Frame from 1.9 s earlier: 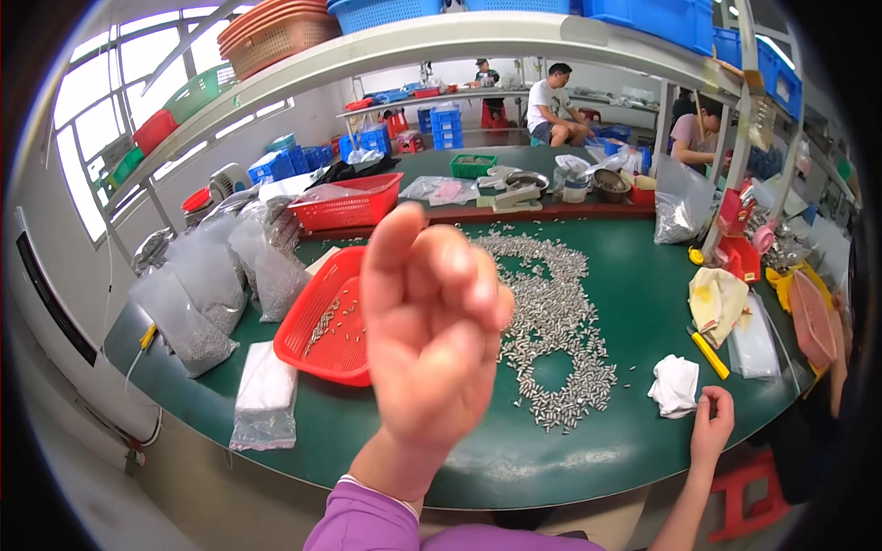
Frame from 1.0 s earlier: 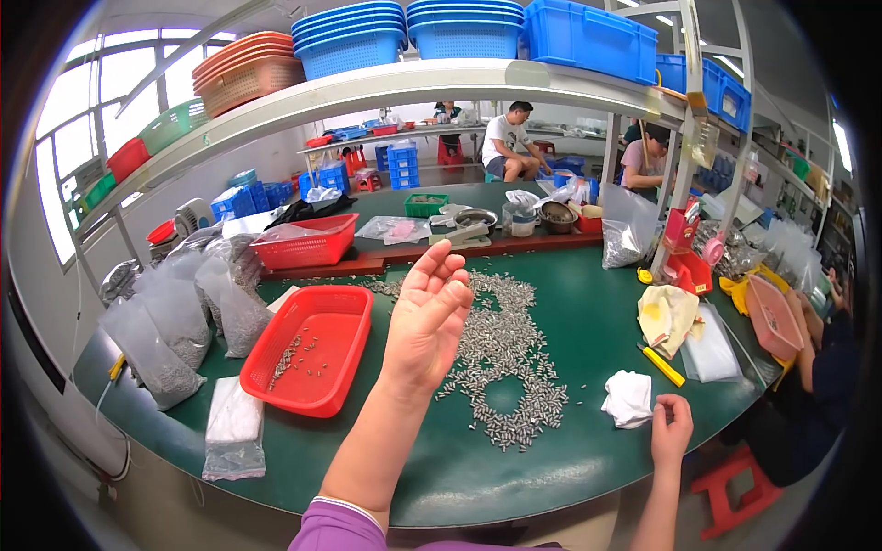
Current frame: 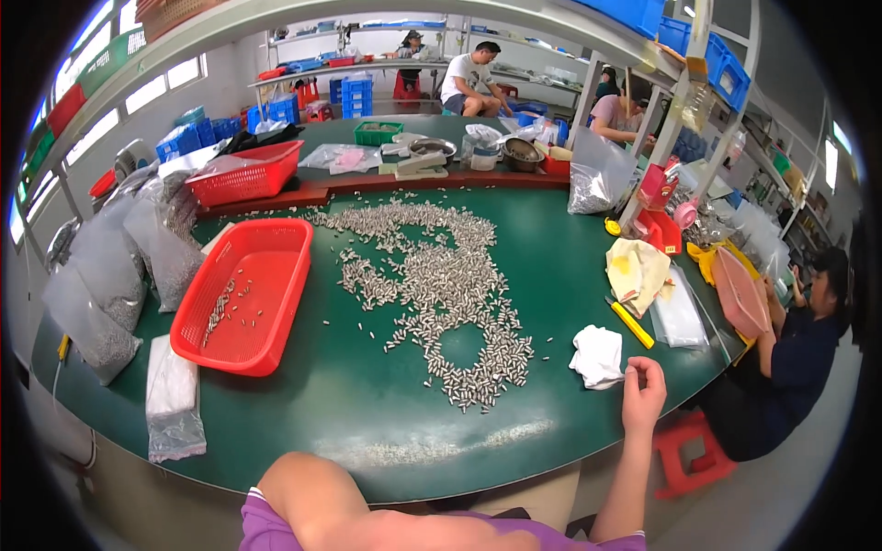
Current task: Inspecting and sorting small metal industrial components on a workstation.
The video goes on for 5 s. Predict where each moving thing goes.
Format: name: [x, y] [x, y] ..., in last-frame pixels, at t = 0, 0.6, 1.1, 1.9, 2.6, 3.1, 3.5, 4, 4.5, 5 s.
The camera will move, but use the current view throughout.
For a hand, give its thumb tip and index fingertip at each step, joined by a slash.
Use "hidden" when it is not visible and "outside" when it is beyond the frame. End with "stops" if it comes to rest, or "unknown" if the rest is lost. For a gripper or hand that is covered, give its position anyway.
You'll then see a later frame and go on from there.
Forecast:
left hand: outside/[670, 533] [583, 438]/[560, 432] outside/[606, 540] [562, 535]/[567, 541] outside outside outside [548, 350]/[582, 330] [537, 351]/[556, 292] [447, 341]/[460, 287]
right hand: [632, 368]/[632, 364] [645, 363]/[644, 358] [634, 367]/[635, 363] [630, 365]/[630, 361] [624, 364]/[625, 359] [633, 365]/[633, 360] [648, 364]/[648, 358] [632, 366]/[632, 362] [645, 358]/[630, 363] [522, 360]/[524, 338]

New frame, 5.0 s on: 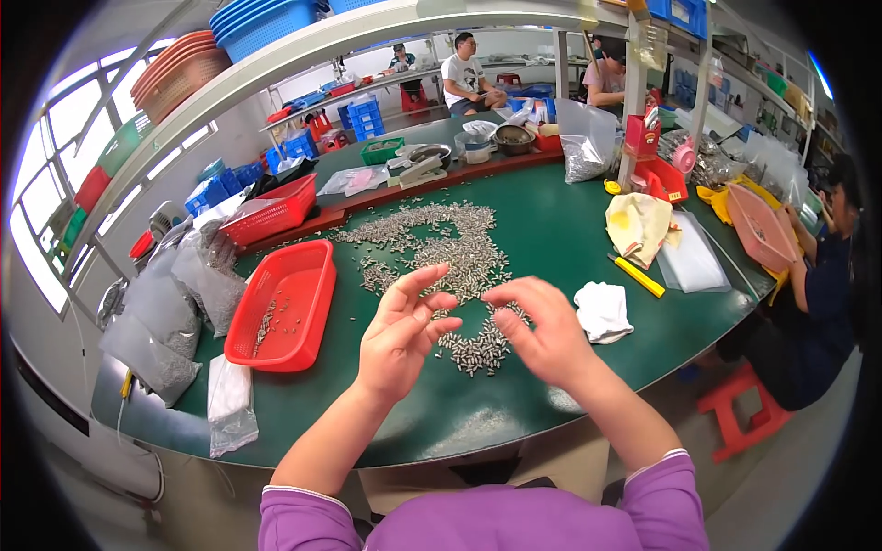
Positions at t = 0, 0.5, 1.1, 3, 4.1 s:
white cloth: [602, 311] [598, 309] [597, 321] [571, 303] [571, 303]
left hand: [426, 310]/[434, 266] [511, 348]/[530, 332] [593, 345]/[607, 316] [428, 322]/[437, 322] [431, 325]/[445, 333]
right hand: [498, 319]/[498, 300] [609, 311]/[607, 296] [596, 346]/[605, 335] [455, 319]/[455, 313] [470, 297]/[467, 290]

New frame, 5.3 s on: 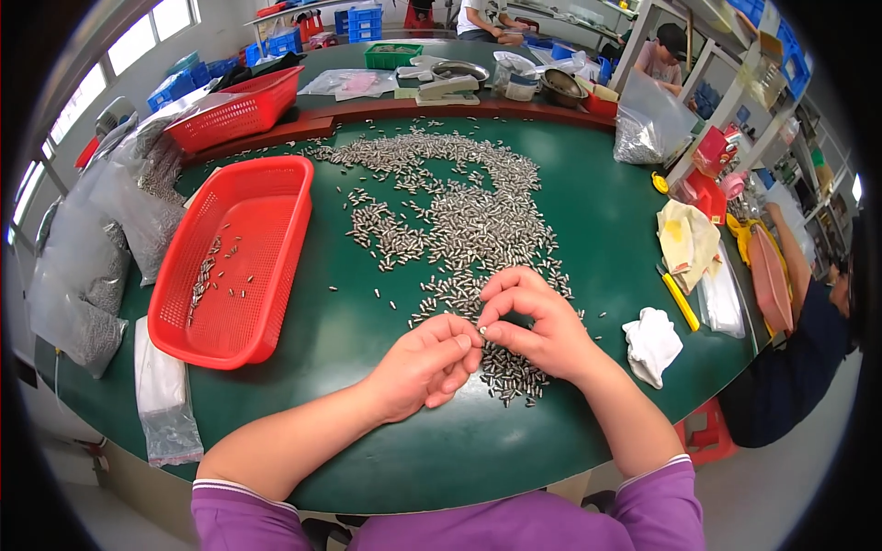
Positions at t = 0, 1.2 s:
small metal pin: [482, 331] [439, 351]
left hand: [467, 333]/[476, 339] [443, 316]/[469, 332]
right hand: [484, 335]/[485, 323] [521, 298]/[519, 288]

